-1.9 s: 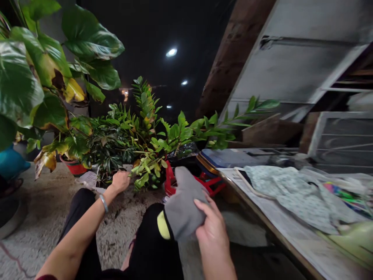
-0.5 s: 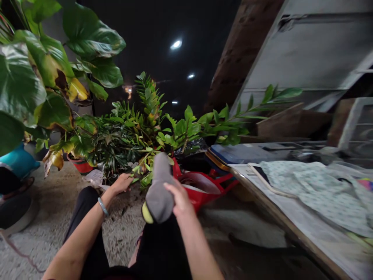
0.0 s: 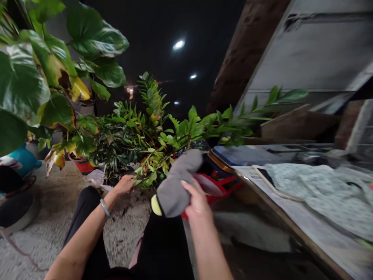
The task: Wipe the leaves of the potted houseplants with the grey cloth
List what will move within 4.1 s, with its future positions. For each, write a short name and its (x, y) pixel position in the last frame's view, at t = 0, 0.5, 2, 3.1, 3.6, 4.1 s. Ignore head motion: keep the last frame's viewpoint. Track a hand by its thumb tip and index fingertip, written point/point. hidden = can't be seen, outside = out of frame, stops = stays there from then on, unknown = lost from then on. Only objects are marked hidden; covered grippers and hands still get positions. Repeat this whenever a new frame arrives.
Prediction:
grey cloth with yellow-green underside: (177, 186) (199, 198) (158, 225) (148, 207) (137, 149) (130, 150)
left hand: (138, 181)/(138, 185) (137, 180)/(140, 181) (135, 165)/(135, 159) (113, 171)/(120, 170) (97, 170)/(98, 171) (94, 171)/(93, 171)
right hand: (180, 184)/(183, 175) (202, 194)/(208, 185) (166, 222)/(164, 206) (152, 201)/(153, 186) (136, 156)/(142, 144) (127, 151)/(137, 136)

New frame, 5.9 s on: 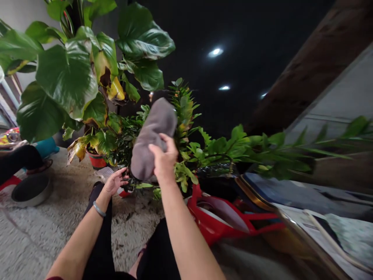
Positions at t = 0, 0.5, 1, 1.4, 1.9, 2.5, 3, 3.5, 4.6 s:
grey cloth with yellow-green underside: (153, 140) (157, 179) (130, 212) (117, 182) (119, 167) (117, 180) (141, 148) (135, 155) (171, 164)
left hand: (121, 173)/(125, 170) (108, 159)/(107, 153) unknown
right hand: (152, 149)/(157, 139) (159, 174)/(163, 163) (132, 196)/(130, 184) (119, 173)/(120, 165) (123, 166)/(124, 157) (118, 173)/(119, 162) (137, 156)/(142, 147) (134, 158)/(137, 148) (166, 166)/(178, 154)

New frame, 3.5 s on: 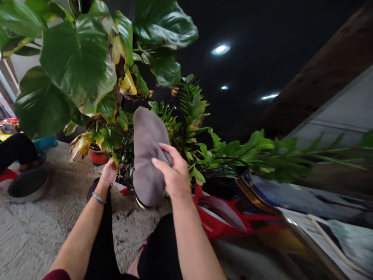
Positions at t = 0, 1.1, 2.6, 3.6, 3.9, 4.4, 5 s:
grey cloth with yellow-green underside: (150, 157) (190, 169) (165, 250) (228, 207) (190, 261) (170, 225) (173, 225)
left hand: (114, 160)/(116, 157) (126, 163)/(130, 161) (139, 178)/(139, 175) (147, 186)/(146, 177) (149, 189)/(146, 176) (152, 190)/(148, 175) (153, 194)/(150, 179)
right hand: (150, 162)/(152, 150) (187, 172)/(197, 158) (172, 228)/(171, 209) (247, 205)/(247, 200) (198, 238)/(199, 224) (182, 214)/(180, 202) (180, 210)/(186, 207)

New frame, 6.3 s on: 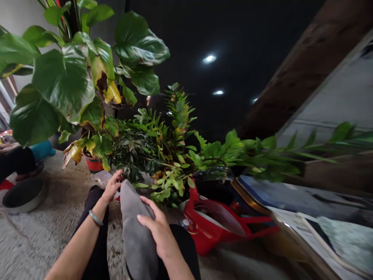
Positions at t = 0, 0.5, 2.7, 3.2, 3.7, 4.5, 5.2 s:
grey cloth with yellow-green underside: (137, 232) (135, 200) (110, 154) (119, 159) (121, 210) (123, 215) (110, 197)
right hand: (142, 210)/(143, 194) (137, 189)/(137, 174) (112, 160)/(114, 151) (120, 161)/(122, 149) (125, 196)/(123, 183) (120, 213)/(121, 186) (137, 173)/(140, 178)

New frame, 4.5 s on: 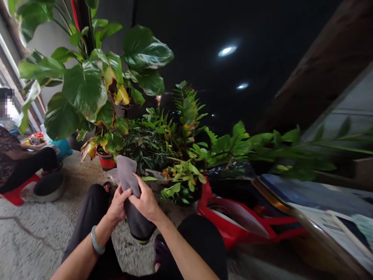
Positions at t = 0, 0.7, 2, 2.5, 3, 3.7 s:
grey cloth with yellow-green underside: (133, 198) (123, 183) (146, 169) (134, 186) (143, 163) (165, 151)
left hand: (131, 189)/(130, 182) (129, 171)/(128, 167) (147, 167)/(151, 155) (140, 181)/(141, 173) (139, 161)/(140, 147) (163, 148)/(161, 137)
right hand: (131, 195)/(132, 174) (146, 166)/(149, 171) (148, 178)/(149, 181) (159, 178)/(161, 180) (178, 164)/(178, 170) (177, 188)/(182, 193)

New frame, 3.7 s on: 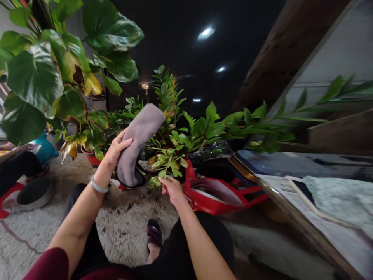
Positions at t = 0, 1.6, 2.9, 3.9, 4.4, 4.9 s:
grey cloth with yellow-green underside: (138, 143) (100, 164) hidden (105, 176) (126, 182) (129, 177)
left hand: (134, 141)/(135, 129) (100, 162)/(98, 149) unknown
right hand: (157, 177)/(162, 181) (152, 167)/(154, 165) (150, 169)/(153, 169) (150, 171)/(154, 171) stops

